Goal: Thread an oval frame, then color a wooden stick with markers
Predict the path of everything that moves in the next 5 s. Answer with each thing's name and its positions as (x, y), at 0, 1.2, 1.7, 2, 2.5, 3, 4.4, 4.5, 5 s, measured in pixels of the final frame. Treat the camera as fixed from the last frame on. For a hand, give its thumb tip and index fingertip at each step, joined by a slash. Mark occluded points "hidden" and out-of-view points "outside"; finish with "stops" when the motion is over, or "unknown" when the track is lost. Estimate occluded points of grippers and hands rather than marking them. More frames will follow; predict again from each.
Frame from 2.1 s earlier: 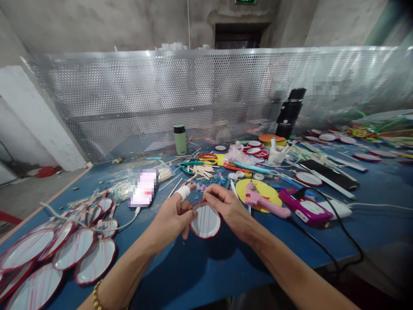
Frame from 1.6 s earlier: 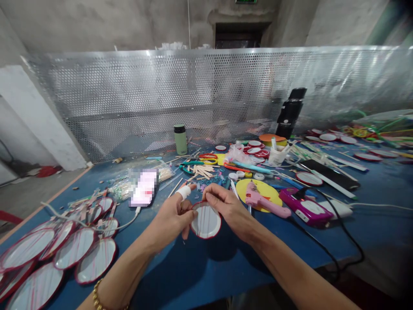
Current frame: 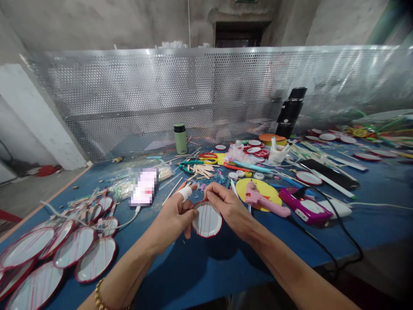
red-rimmed oval frame with white face: (207, 220) (190, 229) (192, 237) (188, 234) (175, 216) (185, 192) (184, 194) stops
left hand: (199, 210)/(197, 187) (204, 220)/(200, 183) (204, 218)/(205, 189) (202, 217)/(201, 185) (187, 208)/(191, 174) (178, 193)/(168, 175) (178, 195)/(172, 175) stops
right hand: (205, 191)/(207, 201) (198, 210)/(182, 203) (197, 219)/(183, 215) (203, 209)/(191, 202) (213, 209)/(203, 210) (228, 179)/(226, 184) (213, 181)/(211, 183) (212, 181)/(211, 185) (213, 177)/(213, 179)

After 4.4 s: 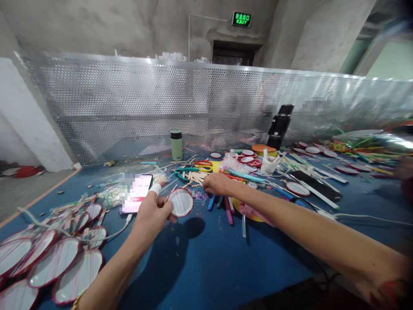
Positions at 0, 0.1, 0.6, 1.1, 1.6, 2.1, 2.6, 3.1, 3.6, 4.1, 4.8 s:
red-rimmed oval frame with white face: (180, 202) (182, 203) (182, 203) (182, 202) (182, 196) (183, 197) (188, 203) (185, 203) (183, 209) (179, 194) (177, 194)
left hand: (174, 204)/(168, 182) (174, 204)/(170, 183) (175, 204)/(169, 183) (176, 203)/(170, 183) (181, 197)/(175, 178) (182, 198)/(180, 189) (188, 202)/(186, 188) (186, 202)/(187, 183) (186, 204)/(187, 181) (178, 193)/(170, 175) (174, 193)/(168, 177)
right hand: (209, 189)/(206, 191) (208, 189)/(207, 193) (209, 185)/(208, 187) (206, 188)/(205, 189) (203, 210)/(197, 214) (196, 211)/(188, 215) (192, 216)/(194, 219) (191, 213)/(191, 218) (218, 200)/(224, 208) (209, 194)/(203, 184) (209, 180)/(209, 184)

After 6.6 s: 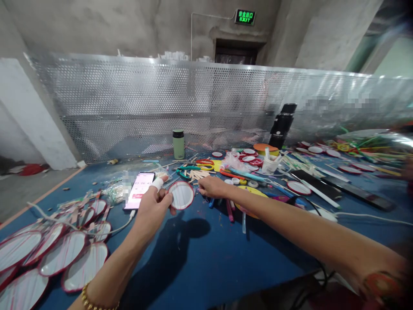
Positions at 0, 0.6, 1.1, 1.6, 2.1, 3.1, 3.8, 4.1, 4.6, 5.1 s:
red-rimmed oval frame with white face: (181, 195) (180, 194) (181, 196) (179, 192) (183, 198) (192, 207) (178, 196) (178, 199) (182, 195) (195, 206)
left hand: (174, 193)/(170, 178) (175, 192)/(171, 178) (176, 194)/(172, 179) (178, 192)/(173, 178) (184, 196)/(181, 183) (193, 203)/(187, 190) (181, 193)/(181, 178) (184, 195)/(185, 177) (182, 190)/(176, 175) (189, 199)/(183, 183)
right hand: (200, 190)/(200, 189) (211, 191)/(209, 194) (208, 188)/(207, 191) (193, 210)/(193, 208) (194, 212)/(192, 209) (199, 214)/(193, 209) (196, 213)/(192, 219) (209, 200)/(207, 207) (208, 195)/(200, 186) (195, 209)/(194, 188)

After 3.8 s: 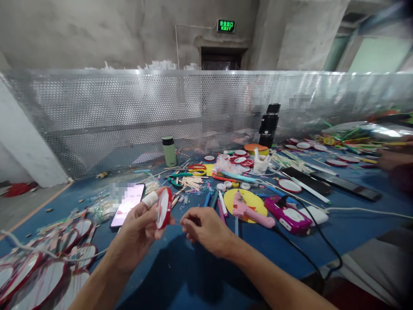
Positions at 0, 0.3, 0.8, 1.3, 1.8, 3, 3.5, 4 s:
red-rimmed oval frame with white face: (164, 208) (161, 213) (168, 206) (182, 217) (182, 218) (172, 210) stops
left hand: (165, 205)/(167, 188) (165, 208)/(170, 187) (167, 202)/(163, 185) (176, 210)/(171, 193) (177, 210)/(171, 193) (165, 204)/(160, 188) stops
right hand: (185, 224)/(181, 230) (194, 210)/(192, 218) (193, 205)/(185, 195) (180, 222)/(182, 197) (178, 222)/(177, 209) (187, 229)/(170, 210) (190, 234)/(168, 209) (192, 231)/(176, 207)

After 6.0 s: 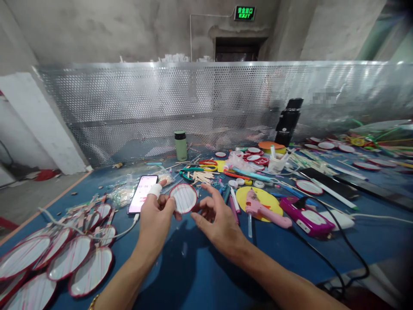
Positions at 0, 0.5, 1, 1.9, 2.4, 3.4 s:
right hand: (191, 215)/(199, 186) (190, 217)/(191, 190) (190, 216)/(192, 190) (191, 222)/(199, 185) stops

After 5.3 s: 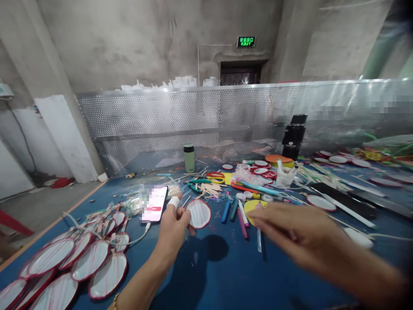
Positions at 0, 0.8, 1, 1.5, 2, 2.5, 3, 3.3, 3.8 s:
red-rimmed oval frame with white face: (198, 214) (204, 219) (207, 226) stops
left hand: (191, 210)/(186, 196) (197, 211)/(189, 195) (199, 216)/(192, 199) (200, 216)/(194, 198) stops
right hand: (250, 217)/(241, 217) (213, 206)/(205, 207) (215, 202)/(208, 207) (210, 209)/(212, 218) (210, 208)/(211, 215) stops

